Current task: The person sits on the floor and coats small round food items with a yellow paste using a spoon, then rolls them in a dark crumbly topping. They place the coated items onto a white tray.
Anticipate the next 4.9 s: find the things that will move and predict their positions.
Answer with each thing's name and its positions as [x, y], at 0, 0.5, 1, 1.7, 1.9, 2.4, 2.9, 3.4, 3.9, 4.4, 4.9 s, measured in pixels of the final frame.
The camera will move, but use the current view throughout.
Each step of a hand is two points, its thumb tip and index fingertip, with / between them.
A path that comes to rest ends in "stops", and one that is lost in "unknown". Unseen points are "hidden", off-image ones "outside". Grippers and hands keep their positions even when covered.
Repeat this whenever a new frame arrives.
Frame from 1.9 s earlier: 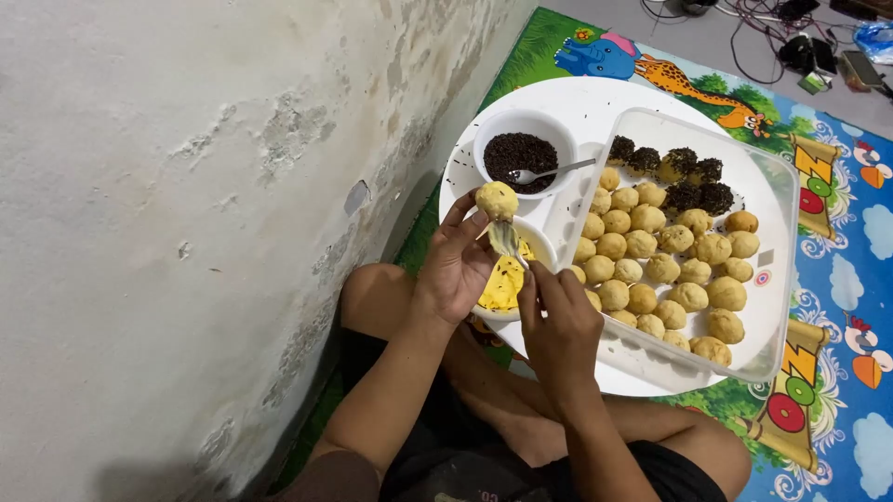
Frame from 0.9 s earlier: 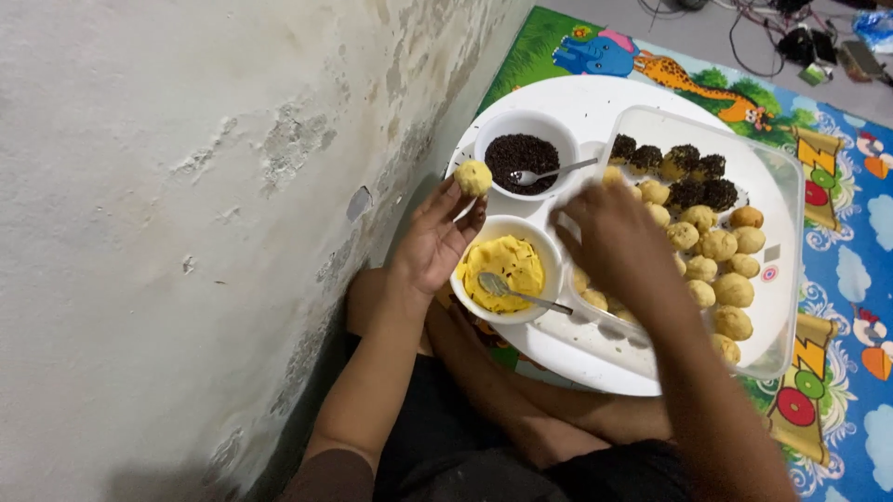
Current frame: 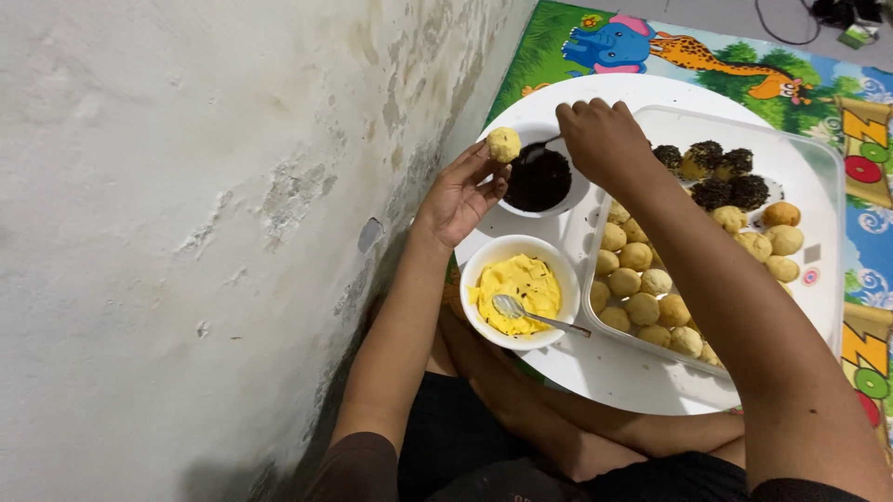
round dough ball: [504, 144] [503, 146] [504, 148] [526, 155] stops
metal spoon: [553, 139] [545, 178] [565, 163] [564, 122] [565, 119] [567, 117] [586, 136] [547, 177] [601, 127] [572, 125] [577, 120]
left hand: [484, 150]/[493, 142] [484, 152]/[491, 143] [487, 154]/[494, 143] [509, 158]/[513, 143] [507, 159]/[515, 145] [506, 159]/[512, 149] [509, 158]/[517, 154] [504, 156]/[510, 151] [509, 161]/[511, 145] [517, 162]/[516, 151] [517, 162]/[517, 148]
right hand: [578, 135]/[568, 126] [564, 175]/[554, 169] [580, 154]/[583, 153] [583, 111]/[587, 122] [582, 111]/[585, 118] [583, 112]/[587, 116] [595, 128]/[606, 134] [558, 177]/[558, 173] [611, 115]/[618, 127] [581, 119]/[589, 124] [587, 117]/[597, 121]

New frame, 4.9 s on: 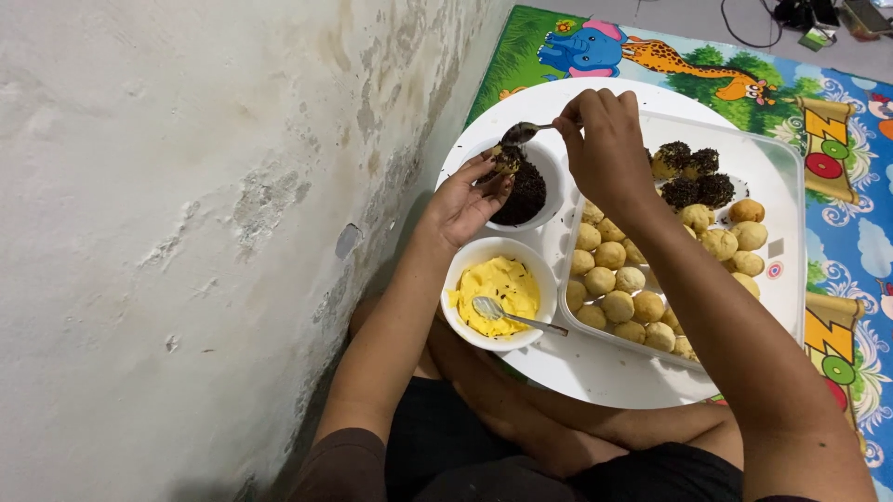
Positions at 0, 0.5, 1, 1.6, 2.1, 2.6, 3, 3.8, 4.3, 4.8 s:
metal spoon: [550, 125] [560, 137] [570, 149] [549, 128] [564, 142] [560, 153] [556, 163] [552, 126] [535, 195] [531, 203]
right hand: [559, 122]/[569, 126] [533, 182]/[538, 176] [581, 143]/[585, 146] [560, 121]/[568, 129] [572, 137]/[584, 140] [531, 186]/[539, 179] [572, 151]/[577, 157] [563, 126]/[574, 126] [543, 181]/[549, 182] [522, 192]/[512, 127]

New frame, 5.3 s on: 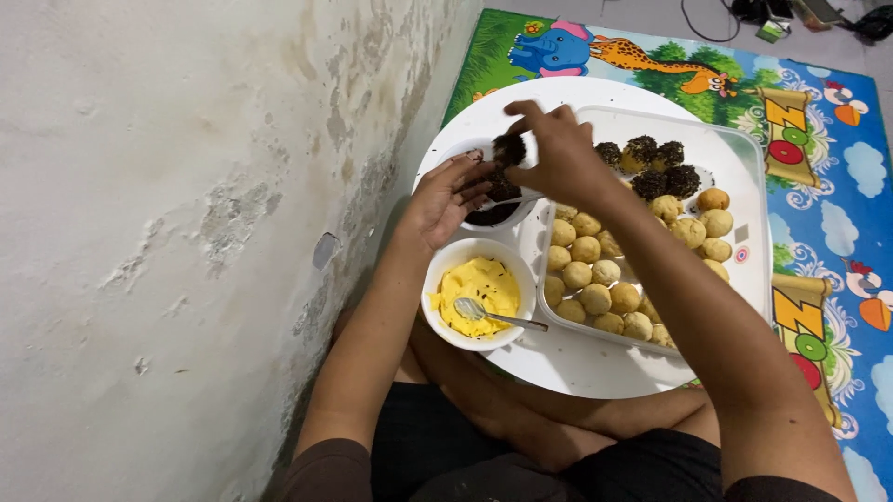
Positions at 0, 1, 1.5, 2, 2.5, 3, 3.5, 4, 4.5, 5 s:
round dough ball: [509, 149] [718, 161] [711, 171] stops
right hand: [515, 177]/[507, 111] [705, 185]/[740, 135] [702, 192]/[739, 125] [735, 178]/[745, 123] [769, 164]/[761, 113] [751, 185]/[743, 125] [765, 176]/[750, 123] [726, 178]/[710, 140] [709, 192]/[699, 139] [710, 156]/[708, 120]

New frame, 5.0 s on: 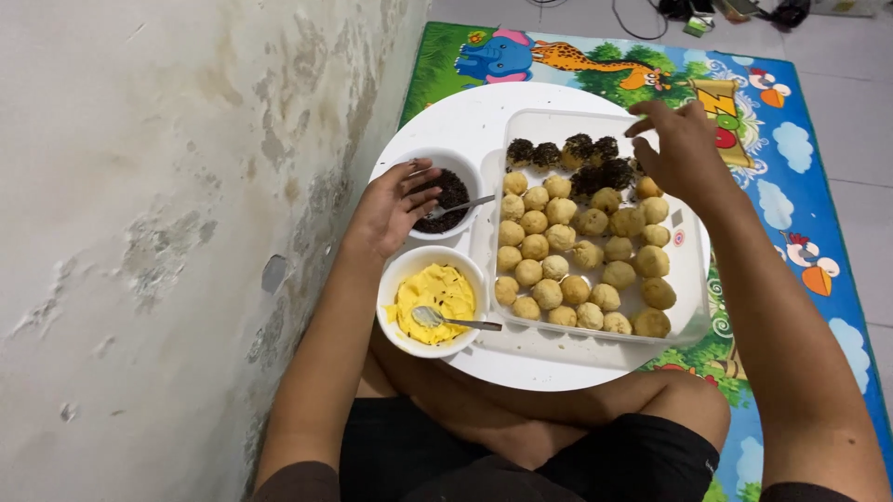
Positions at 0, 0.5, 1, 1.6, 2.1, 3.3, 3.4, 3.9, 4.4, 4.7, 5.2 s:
left hand: [416, 163]/[429, 162] [425, 183]/[417, 161] [430, 186]/[417, 156] [424, 165]/[428, 164] [432, 167]/[422, 157] [403, 149]/[436, 180] [403, 147]/[435, 179] [424, 169]/[427, 163] [418, 170]/[420, 171] [418, 176]/[422, 172] [422, 191]/[431, 187]
right hand: [638, 148]/[632, 114] [451, 177]/[428, 164] [468, 206]/[447, 194] [454, 210]/[434, 189] [466, 193]/[444, 168] [464, 199]/[447, 146] [463, 196]/[442, 140] [456, 186]/[446, 138] [448, 197]/[440, 184] [448, 200]/[436, 182] [457, 186]/[438, 181]

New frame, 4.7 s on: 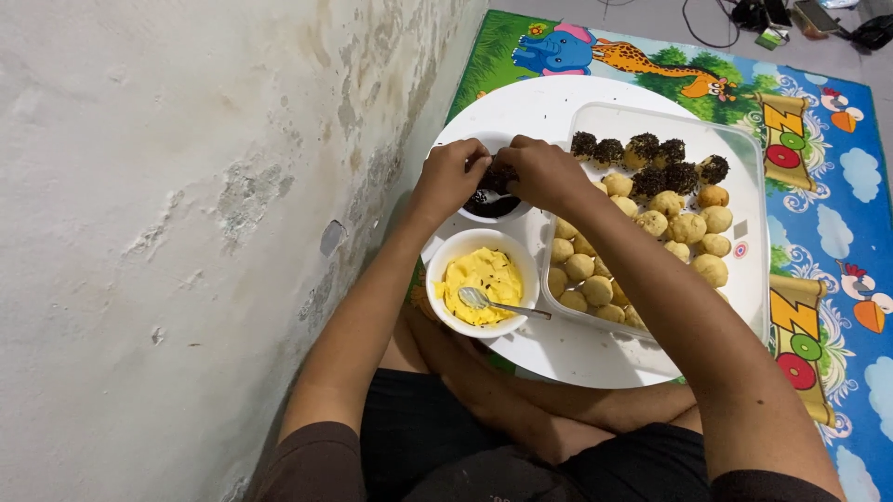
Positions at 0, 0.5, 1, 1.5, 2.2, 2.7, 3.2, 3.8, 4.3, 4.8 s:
round dough ball: [579, 176] [579, 176] [579, 176] [579, 176] [579, 176] [579, 176] [579, 176] hidden hidden [661, 199]
left hand: [484, 157]/[488, 154] [486, 174]/[494, 170] [475, 129]/[487, 153] [475, 115]/[488, 150] [528, 128]/[548, 148] [572, 131]/[571, 138] [706, 145]/[682, 141] [601, 168]/[620, 154] [577, 168]/[594, 167] [654, 223]/[677, 169]
right hand: [510, 185]/[499, 166] [521, 172]/[502, 165] [515, 156]/[499, 123] [514, 187]/[509, 166] [516, 105]/[495, 126] [559, 130]/[522, 140] [722, 170]/[667, 147] [728, 252]/[745, 230] [725, 251]/[732, 233] [720, 250]/[727, 239]

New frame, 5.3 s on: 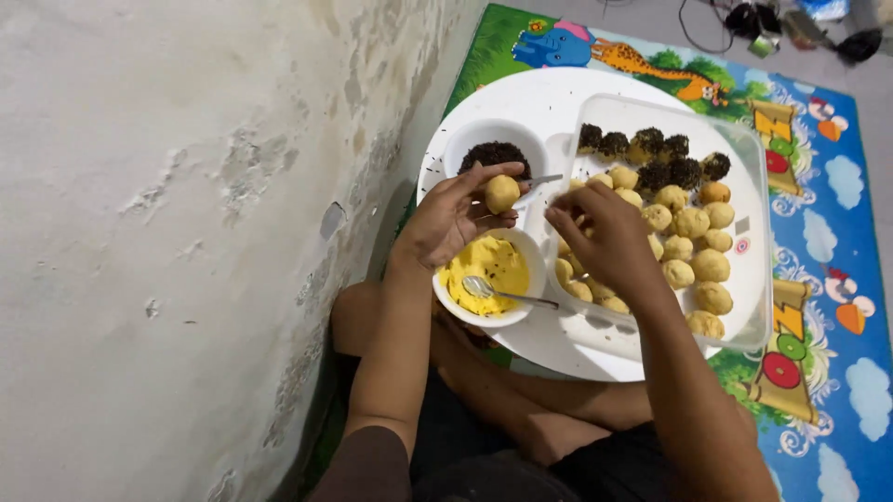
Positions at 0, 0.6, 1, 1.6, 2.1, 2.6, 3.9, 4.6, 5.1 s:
round dough ball: [501, 192] [457, 204] [453, 197] [450, 199] [452, 198] [454, 198] [463, 193] [502, 226] [502, 223]
metal spoon smeared with yellow paste: [507, 294] [507, 294] [500, 292] [494, 273] [489, 258] [492, 275] [521, 278] [545, 240] [559, 242]
left hand: [484, 164]/[516, 167] [443, 195]/[464, 177] [434, 181]/[458, 174] [435, 186]/[456, 178] [434, 185]/[456, 177] [438, 186]/[461, 178] [452, 187]/[462, 170] [485, 219]/[501, 204] [488, 223]/[498, 200]
right hand: [549, 214]/[557, 207] [515, 214]/[508, 177] [529, 314]/[522, 307] [538, 282]/[522, 277] [514, 280]/[491, 267] [517, 293]/[492, 279] [539, 284]/[518, 270] [561, 250]/[544, 236] [578, 254]/[557, 237]

